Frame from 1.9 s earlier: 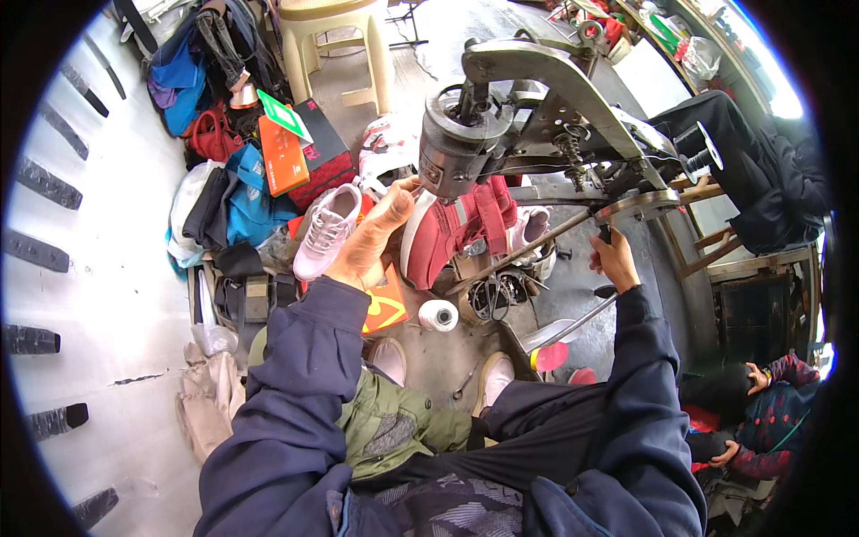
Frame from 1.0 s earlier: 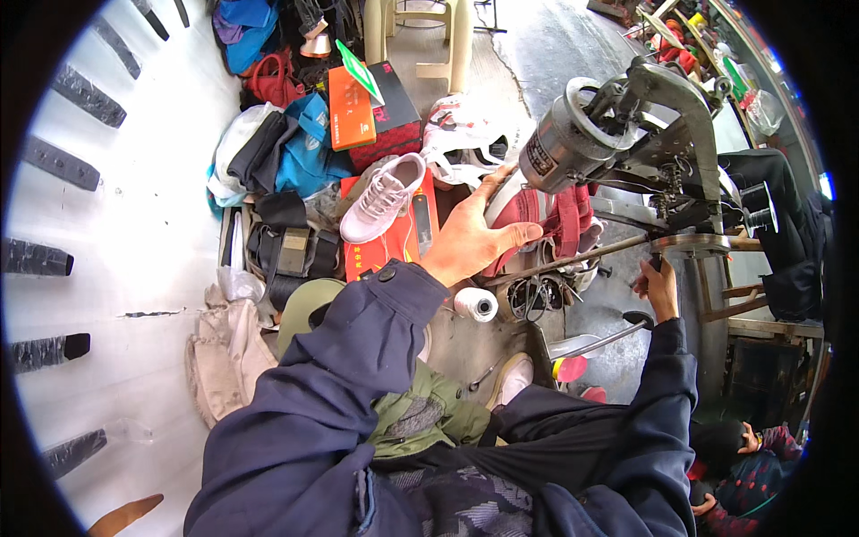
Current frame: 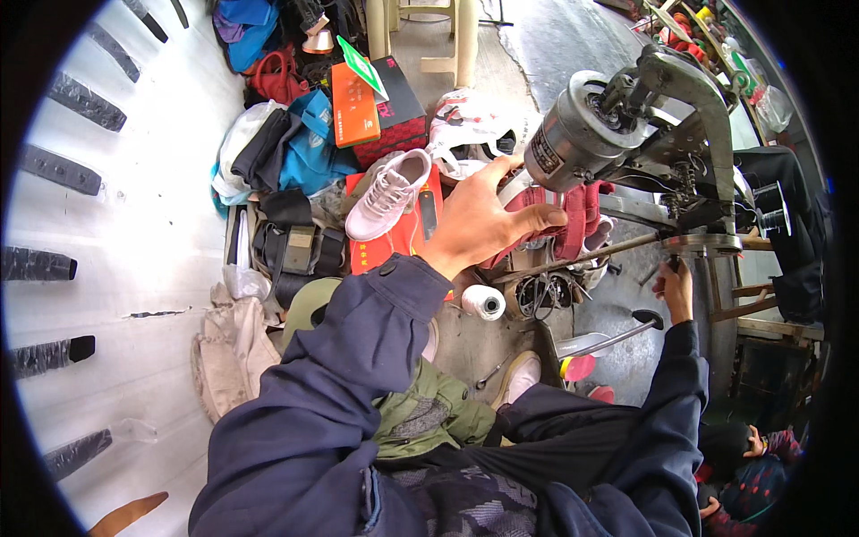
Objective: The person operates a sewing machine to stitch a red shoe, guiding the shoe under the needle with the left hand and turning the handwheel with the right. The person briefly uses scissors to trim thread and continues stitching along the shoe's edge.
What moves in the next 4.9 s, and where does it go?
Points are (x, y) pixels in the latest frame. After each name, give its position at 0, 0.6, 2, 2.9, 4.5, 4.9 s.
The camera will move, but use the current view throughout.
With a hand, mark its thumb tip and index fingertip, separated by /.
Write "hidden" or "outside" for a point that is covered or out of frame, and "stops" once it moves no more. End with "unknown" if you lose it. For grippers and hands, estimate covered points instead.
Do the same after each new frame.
left hand: (564, 221)/(533, 172) (552, 241)/(516, 168) (552, 228)/(528, 162) (549, 228)/(509, 168) (556, 230)/(539, 170) (519, 196)/(523, 136)
right hand: (665, 264)/(665, 267) (704, 253)/(700, 253) (700, 253)/(696, 259) (724, 255)/(723, 253) (726, 256)/(726, 253) (665, 263)/(666, 258)

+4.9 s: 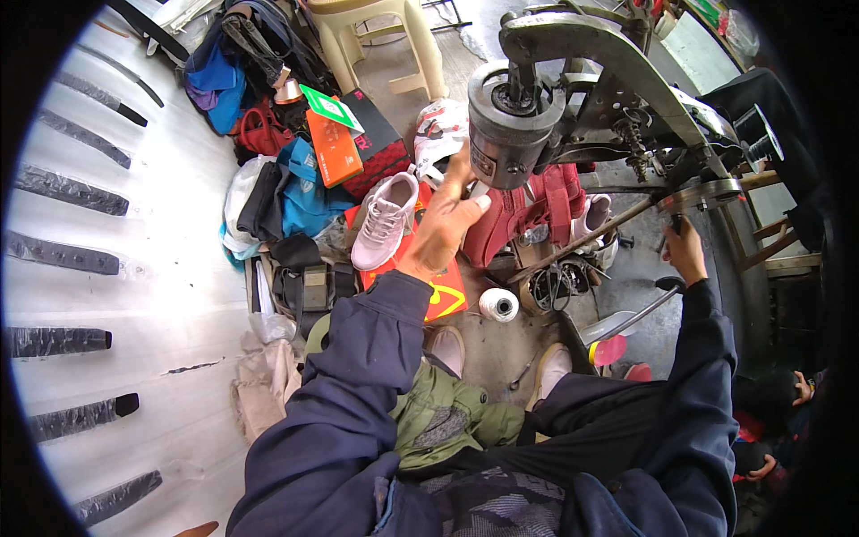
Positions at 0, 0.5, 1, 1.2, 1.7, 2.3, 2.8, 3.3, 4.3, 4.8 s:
left hand: (487, 200)/(481, 139) (473, 197)/(469, 163) (488, 206)/(485, 169) (494, 209)/(486, 170) (496, 208)/(490, 171) (496, 207)/(493, 170) (495, 209)/(485, 167) (492, 206)/(485, 173) stops
right hand: (673, 225)/(673, 220) (656, 225)/(658, 228) (698, 206)/(698, 212) (731, 201)/(729, 198) (675, 216)/(676, 220) (663, 226)/(663, 230) (700, 218)/(700, 217) (728, 200)/(725, 198) (679, 224)/(679, 222) (722, 207)/(721, 205)

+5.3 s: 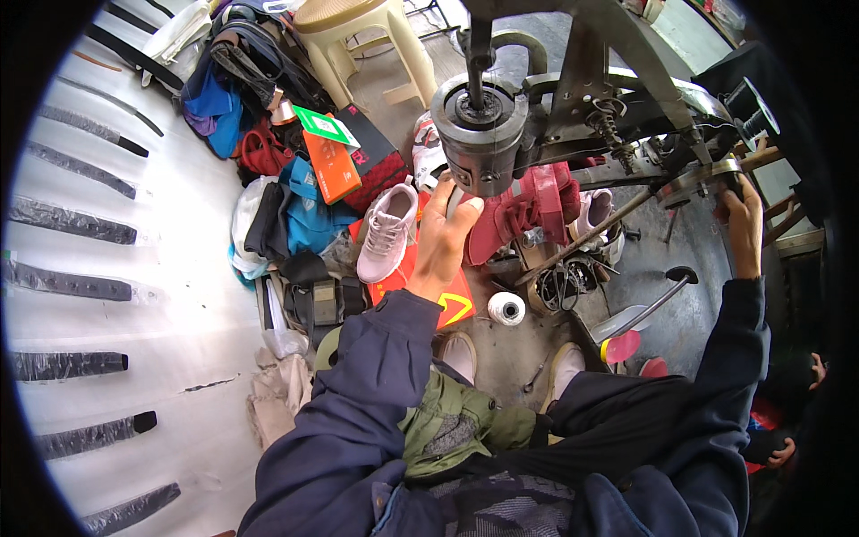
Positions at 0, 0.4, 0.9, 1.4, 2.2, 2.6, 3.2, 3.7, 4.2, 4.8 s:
left hand: (475, 203)/(480, 178) (466, 195)/(478, 173) (465, 191)/(480, 175) (464, 185)/(480, 167) (476, 219)/(452, 188) (481, 215)/(455, 167) (480, 212)/(462, 169) (449, 189)/(462, 165) (490, 227)/(469, 169) (480, 220)/(473, 175)
right hand: (722, 186)/(720, 188) (668, 219)/(668, 214) (721, 194)/(721, 192) (718, 186)/(716, 184) (655, 218)/(657, 213) (722, 186)/(719, 185) (698, 195)/(697, 197) (667, 217)/(669, 214) (678, 205)/(678, 203) (667, 216)/(668, 213)

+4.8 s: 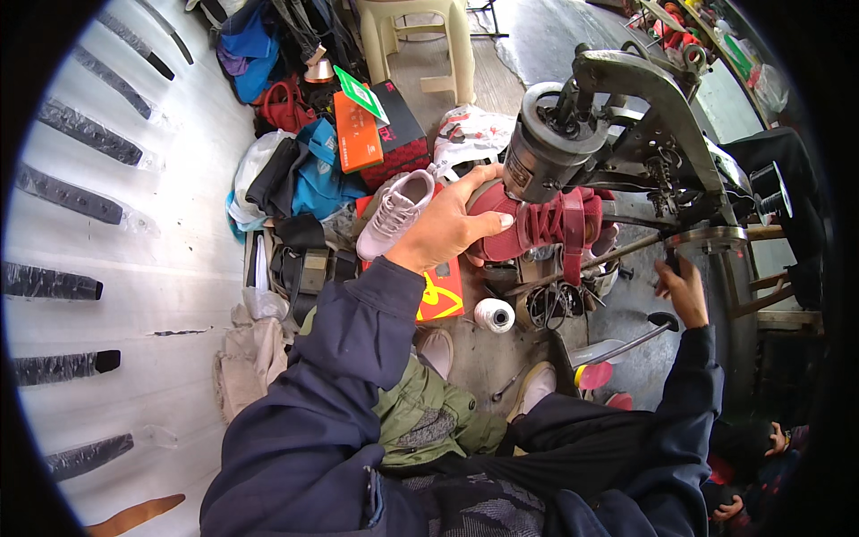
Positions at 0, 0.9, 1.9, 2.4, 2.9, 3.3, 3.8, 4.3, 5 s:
left hand: (507, 222)/(506, 178) (533, 232)/(515, 174) (523, 224)/(502, 163) (520, 224)/(503, 166) (531, 238)/(504, 144) (542, 227)/(506, 152) (518, 226)/(503, 159) (517, 230)/(502, 163) (551, 226)/(507, 156)
right hand: (667, 262)/(668, 260) (657, 260)/(660, 253) (727, 249)/(723, 253) (690, 255)/(688, 263) (678, 262)/(679, 268) (661, 259)/(663, 269) (723, 254)/(721, 257) (724, 247)/(721, 247) (661, 260)/(665, 269)

